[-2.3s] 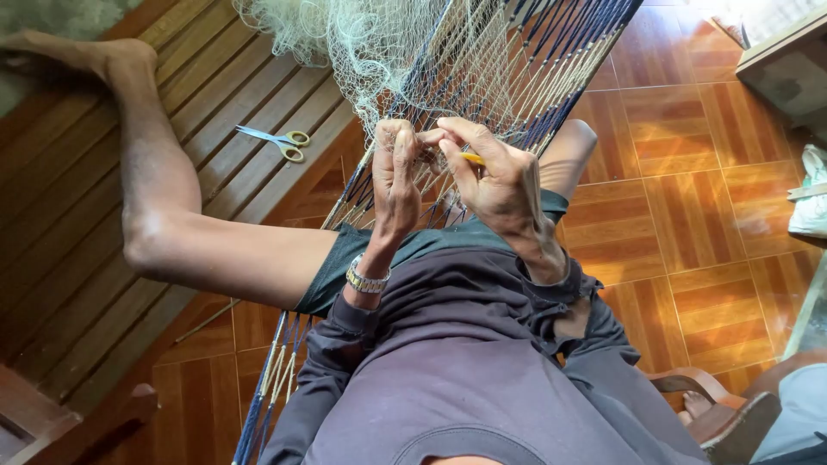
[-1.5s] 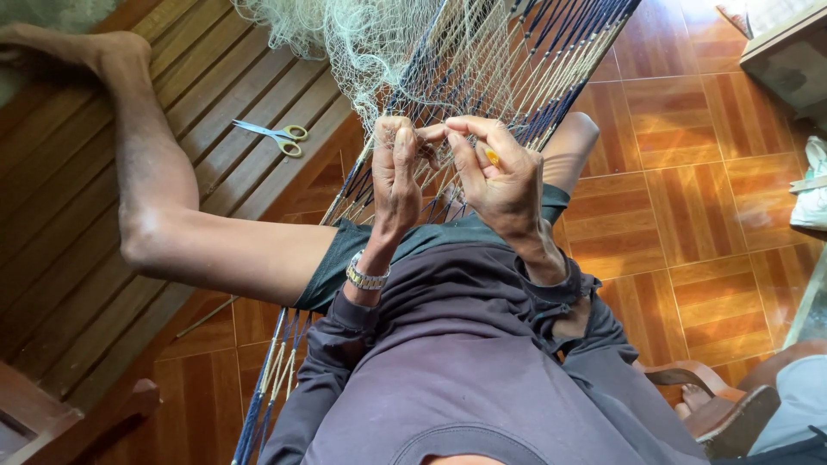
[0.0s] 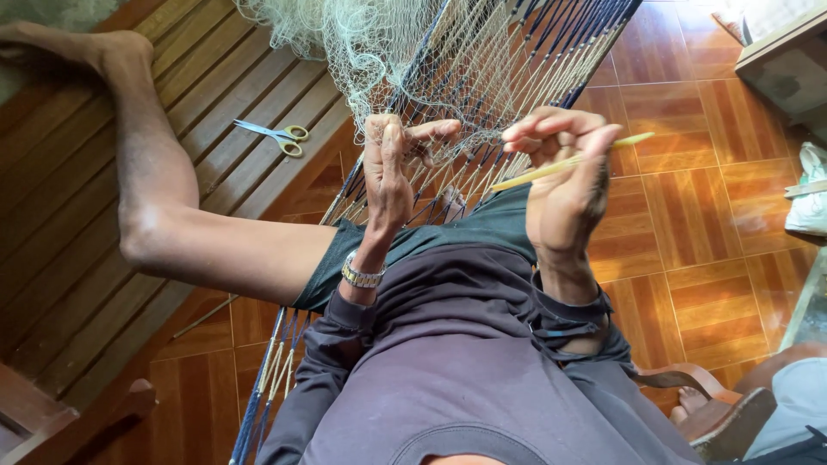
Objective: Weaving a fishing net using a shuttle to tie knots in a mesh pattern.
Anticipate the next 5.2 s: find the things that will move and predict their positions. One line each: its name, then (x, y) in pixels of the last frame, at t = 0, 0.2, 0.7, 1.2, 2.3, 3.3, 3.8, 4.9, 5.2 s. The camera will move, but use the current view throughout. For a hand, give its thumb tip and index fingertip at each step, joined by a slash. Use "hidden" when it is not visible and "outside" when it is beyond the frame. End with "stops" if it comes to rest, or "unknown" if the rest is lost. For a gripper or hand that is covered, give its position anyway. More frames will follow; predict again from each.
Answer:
yellow netting shuttle: (572, 161) (622, 164) (638, 157) (582, 139) (533, 145) (631, 130) (639, 167) (498, 162) (493, 177)
pale mesh fishing net: (392, 46) (391, 48) (401, 52) (395, 59) (374, 60) (382, 46) (387, 50) (389, 56) (393, 68)
left hand: (387, 130)/(416, 123) (385, 125)/(399, 137) (389, 129)/(405, 140) (379, 129)/(391, 141) (357, 125)/(385, 132) (367, 126)/(381, 136) (368, 129)/(382, 141) (384, 120)/(361, 144) (381, 119)/(367, 145)
right hand: (620, 134)/(546, 131) (687, 146)/(625, 127) (690, 159)/(644, 118) (601, 121)/(551, 110) (531, 150)/(536, 172) (656, 122)/(636, 118) (616, 174)/(603, 172) (502, 181)/(490, 146) (501, 197)/(491, 170)

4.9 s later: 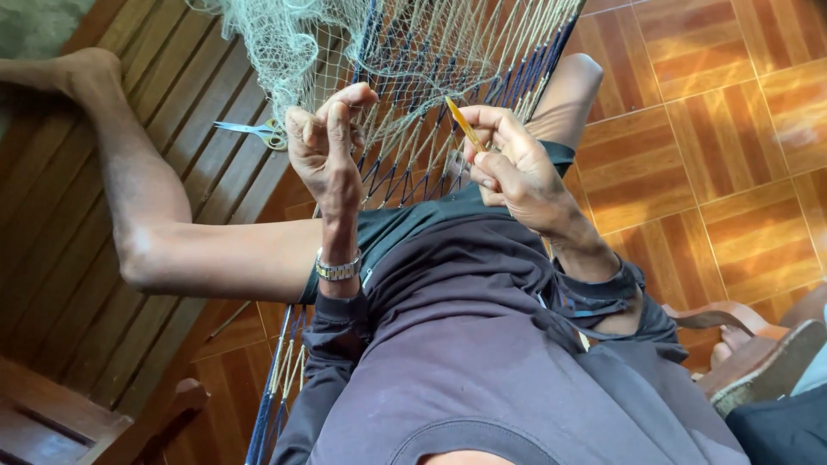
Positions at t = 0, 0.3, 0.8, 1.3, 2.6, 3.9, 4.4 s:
yellow netting shuttle: (470, 133) (469, 150) (450, 178) (452, 185) (485, 178) (485, 116) (481, 136)
pale mesh fishing net: (323, 36) (332, 49) (322, 64) (318, 75) stops
right hand: (477, 154)/(460, 116) (480, 170)/(466, 141) (464, 187)/(451, 199) (467, 191)/(433, 196) (463, 173)/(482, 192) (496, 125)/(484, 122) (498, 147)/(482, 116)

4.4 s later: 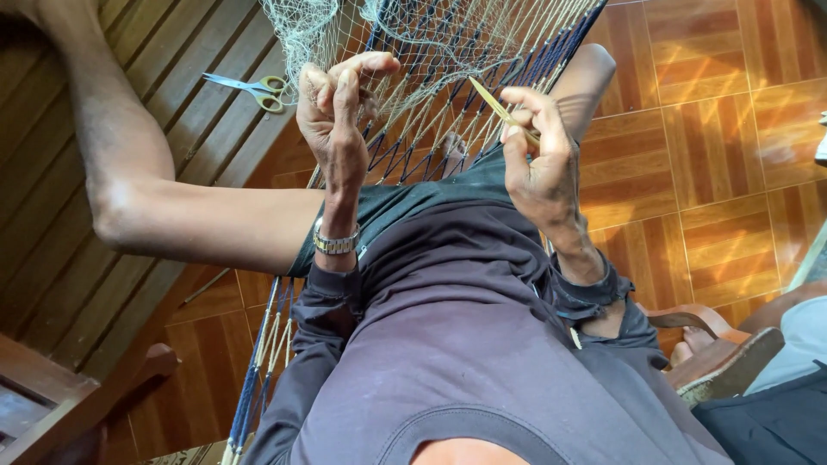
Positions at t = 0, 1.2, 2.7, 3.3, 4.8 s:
yellow netting shuttle: (504, 115) (490, 128) (474, 148) (457, 148) (536, 138)
pale mesh fishing net: (342, 26) (341, 25) (340, 33) (339, 34) outside
right hand: (520, 128)/(508, 93) (503, 137)/(493, 160) (488, 162)/(483, 153) (463, 155)/(475, 168) (550, 148)/(524, 166)

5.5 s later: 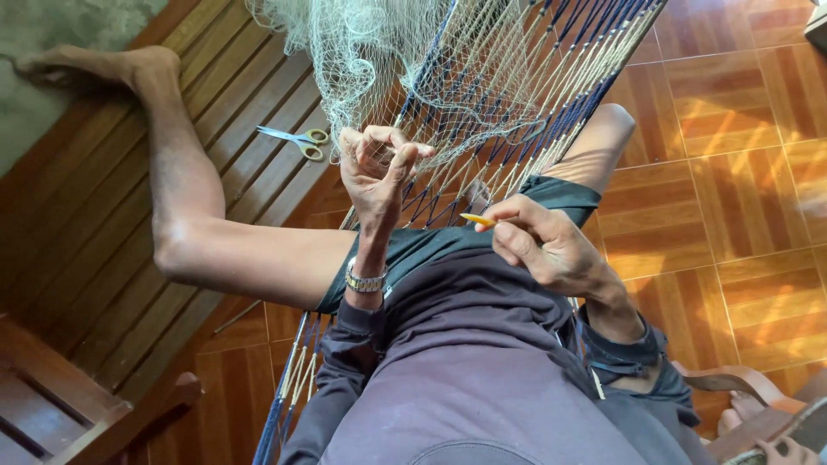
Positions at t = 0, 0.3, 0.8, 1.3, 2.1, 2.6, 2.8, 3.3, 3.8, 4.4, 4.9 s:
yellow netting shuttle: (483, 221) (479, 165) (434, 133) (432, 144) (435, 144) (450, 155) (454, 166) (409, 300) (382, 316) (455, 130) (436, 117)
pale mesh fishing net: (385, 54) (388, 44) (389, 36) (387, 46) (388, 43) (382, 45) (381, 45) (379, 42) (384, 35) (389, 26) (379, 32)
left hand: (412, 142)/(377, 148) (412, 145)/(381, 152) (402, 147)/(380, 159) (395, 147)/(377, 156) (388, 143)/(378, 159) (385, 143)/(378, 156) (387, 144)/(378, 159) (385, 146)/(375, 152) (427, 144)/(379, 148) (422, 141)/(387, 151) (408, 145)/(371, 156)
right hand: (497, 229)/(479, 223) (493, 174)/(475, 155) (460, 144)/(443, 134) (463, 150)/(443, 143) (466, 151)/(448, 144) (475, 162)/(462, 150) (479, 175)/(461, 161) (430, 294)/(409, 288) (399, 313)/(387, 318) (496, 128)/(472, 121) (479, 101)/(448, 101)

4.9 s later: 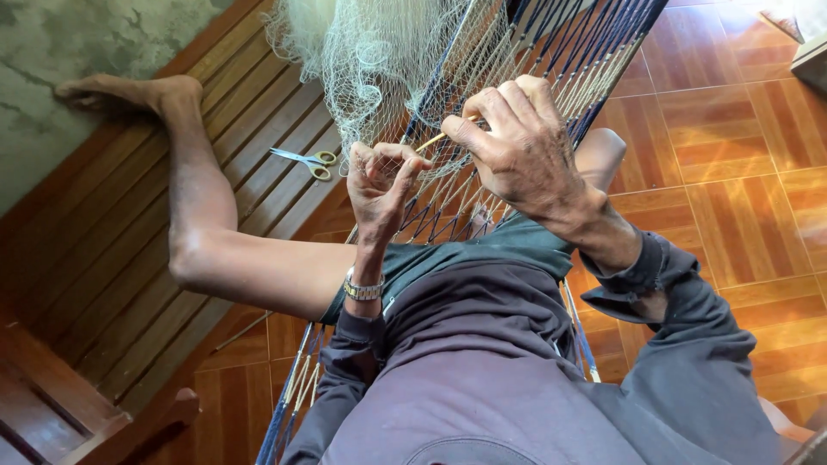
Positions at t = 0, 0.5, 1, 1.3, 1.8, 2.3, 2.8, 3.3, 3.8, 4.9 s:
yellow netting shuttle: (441, 136) (413, 171) (455, 232) (476, 226) (466, 210) (465, 215) (461, 213) (462, 211) (459, 210) (449, 152)
right hand: (479, 121)/(451, 121) (415, 182)/(401, 147) (456, 269)/(440, 245) (497, 214)/(459, 205) (468, 188)/(461, 171) (458, 191)/(451, 177) (452, 188)/(444, 175) (453, 186)/(447, 173) (451, 186)/(442, 175) (467, 156)/(455, 148)

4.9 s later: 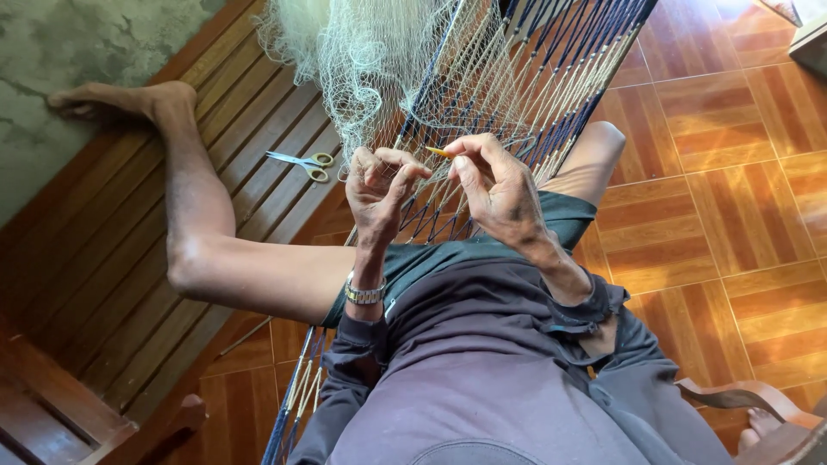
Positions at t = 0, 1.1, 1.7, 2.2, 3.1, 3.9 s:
yellow netting shuttle: (442, 154) (438, 172) (468, 194) (510, 188) (480, 219) (529, 265)
left hand: (413, 164)/(385, 176) (414, 165)/(384, 177) (374, 161)/(393, 171) (378, 160)/(400, 166) (370, 159)/(399, 167) (374, 156)/(410, 164)
right hand: (461, 157)/(448, 150) (447, 173)/(436, 151) (495, 190)/(467, 160) (564, 197)/(551, 150) (472, 225)/(456, 232) (523, 269)/(497, 282)

